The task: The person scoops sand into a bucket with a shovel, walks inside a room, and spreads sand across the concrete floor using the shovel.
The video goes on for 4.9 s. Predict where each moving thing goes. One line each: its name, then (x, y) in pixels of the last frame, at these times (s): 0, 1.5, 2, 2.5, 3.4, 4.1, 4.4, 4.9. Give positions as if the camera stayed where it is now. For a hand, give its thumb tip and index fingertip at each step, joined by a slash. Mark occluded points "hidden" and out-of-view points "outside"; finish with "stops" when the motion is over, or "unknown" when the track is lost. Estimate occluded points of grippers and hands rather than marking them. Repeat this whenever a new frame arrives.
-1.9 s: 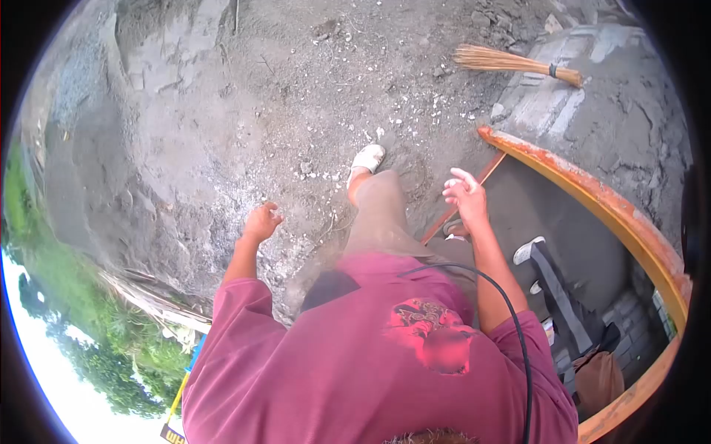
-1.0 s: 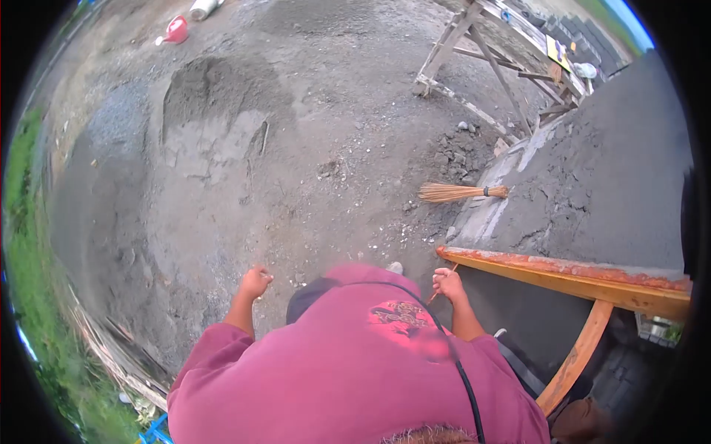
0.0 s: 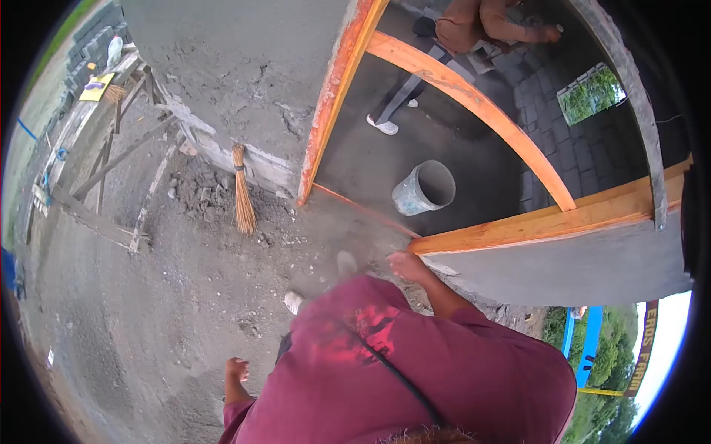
left hand: (249, 362)/(247, 362) (326, 337)/(319, 333) (318, 338)/(310, 333) (297, 338)/(291, 334) (283, 327)/(274, 322) (279, 311)/(273, 306) (281, 314)/(273, 308) (289, 318)/(281, 313)
right hand: (393, 265)/(389, 261) (450, 301)/(449, 300) (445, 303)/(444, 302) (432, 308)/(432, 308) (426, 307)/(426, 306) (427, 303)/(427, 302) stops

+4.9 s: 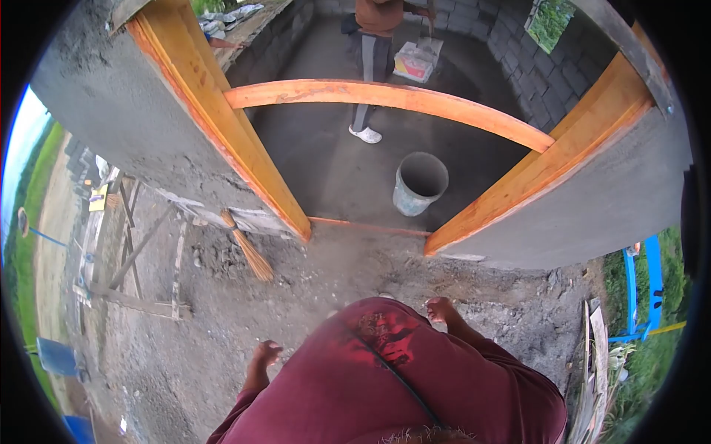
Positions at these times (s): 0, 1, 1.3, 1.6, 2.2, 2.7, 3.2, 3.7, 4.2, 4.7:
shovel with bamboo handle: (430, 24) (430, 24) (430, 24) (374, 110) (340, 215) (333, 377) outside outside outside hidden
left hand: (282, 350)/(277, 346) (270, 364)/(268, 362) (269, 365)/(266, 364) (294, 387)/(290, 388) (363, 390)/(357, 393) outside outside outside unknown
right hand: (427, 306)/(426, 305) (406, 287)/(405, 281) (383, 190)/(397, 176) (398, 102)/(404, 101) (358, 148)/(361, 161) (318, 293)/(325, 306) (275, 407)/(287, 411) outside outside outside

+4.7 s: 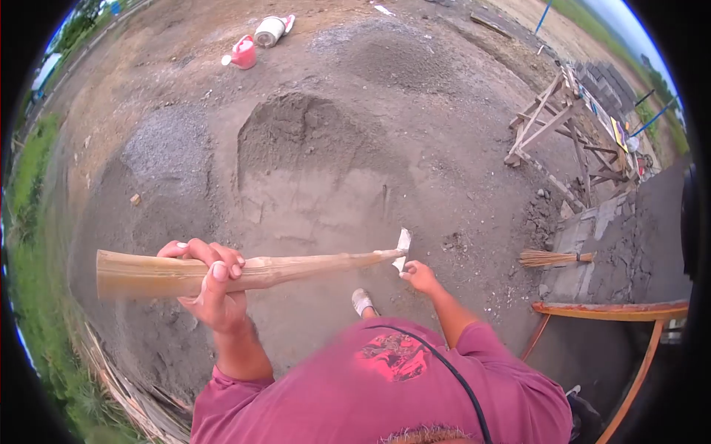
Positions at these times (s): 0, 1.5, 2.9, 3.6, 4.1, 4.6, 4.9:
shovel with bamboo handle: (311, 265) (436, 269) (435, 276) (429, 278) (434, 279) stops
left hand: (219, 264)/(182, 239) (570, 335)/(576, 307) (568, 361)/(566, 348) (552, 368)/(558, 349) (560, 368)/(562, 354) (566, 361)/(566, 346) (565, 359)/(571, 339)
right hand: (400, 274)/(407, 266) (479, 396)/(476, 398) (474, 398)/(472, 399) (480, 397)/(475, 399) (478, 396)/(476, 397) stops

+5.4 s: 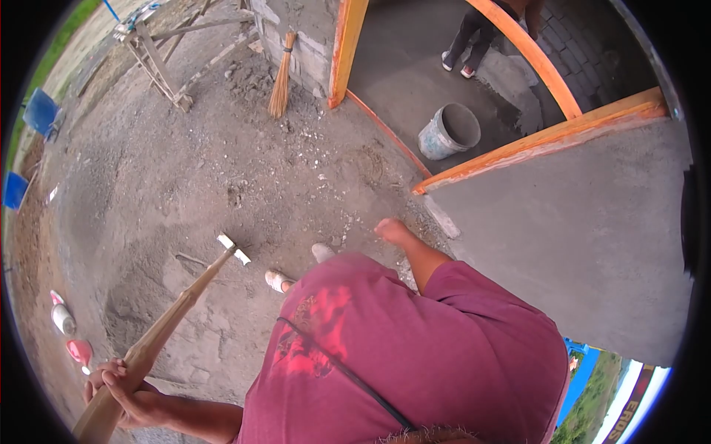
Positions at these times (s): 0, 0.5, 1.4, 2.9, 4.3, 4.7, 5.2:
left hand: (101, 376)/(91, 376) (109, 388)/(96, 389) (113, 394)/(97, 396) (107, 380)/(88, 379) (99, 374)/(89, 375) (100, 376)/(89, 376) unknown

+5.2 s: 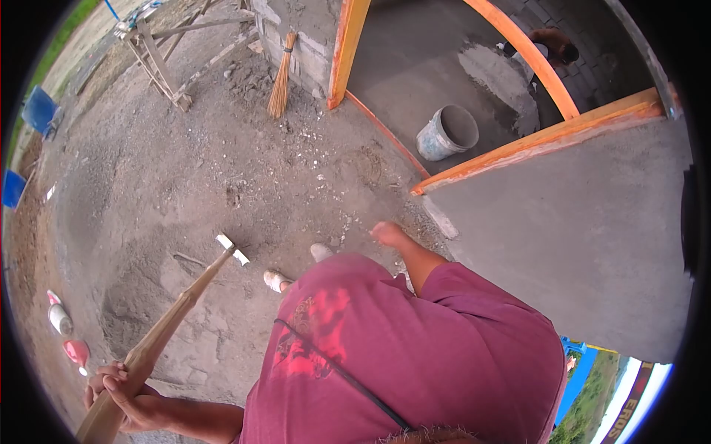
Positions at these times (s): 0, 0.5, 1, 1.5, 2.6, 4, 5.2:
shovel with bamboo handle: (185, 300) (186, 301) (186, 302) (185, 297) (189, 293) (128, 417) (122, 409)
right hand: (371, 235)/(374, 233) (370, 233)/(374, 235) (370, 228)/(374, 234) (369, 226)/(374, 231) (371, 230)/(375, 233) (361, 223)/(361, 223) (358, 219)/(360, 220)

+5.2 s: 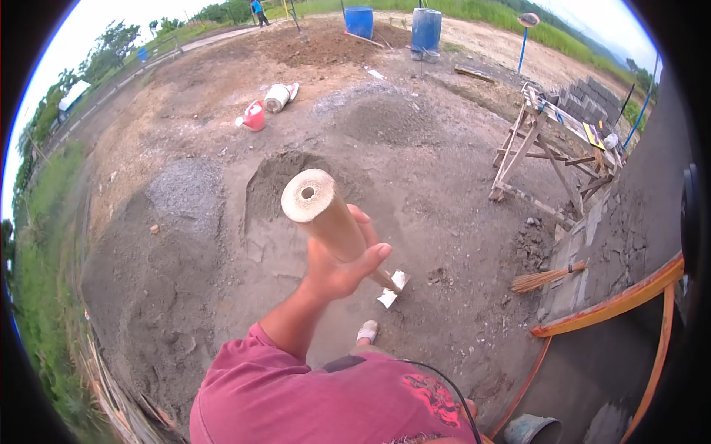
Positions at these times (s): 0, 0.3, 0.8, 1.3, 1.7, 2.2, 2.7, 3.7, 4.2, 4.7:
shovel with bamboo handle: (358, 253) (365, 252) (360, 257) (323, 270) (259, 257) (195, 239) (190, 244) (382, 306) (410, 318) (223, 277)
left hand: (383, 246)/(362, 214) (390, 245)/(368, 214) (383, 247)/(363, 217) (343, 261)/(319, 234) (272, 246)/(250, 225) (203, 237)/(186, 220) (187, 239)/(174, 227) (288, 249)/(276, 228) (336, 265)/(322, 232) (157, 296)/(130, 251)
right hand: (461, 399)/(459, 400) (460, 399)/(458, 400) (455, 400)/(455, 399) (450, 399)/(450, 399) (444, 387)/(443, 389) (399, 376)/(399, 378) (399, 366)/(401, 367) (433, 414)/(434, 417) (422, 421)/(420, 425) (360, 310)/(354, 316)

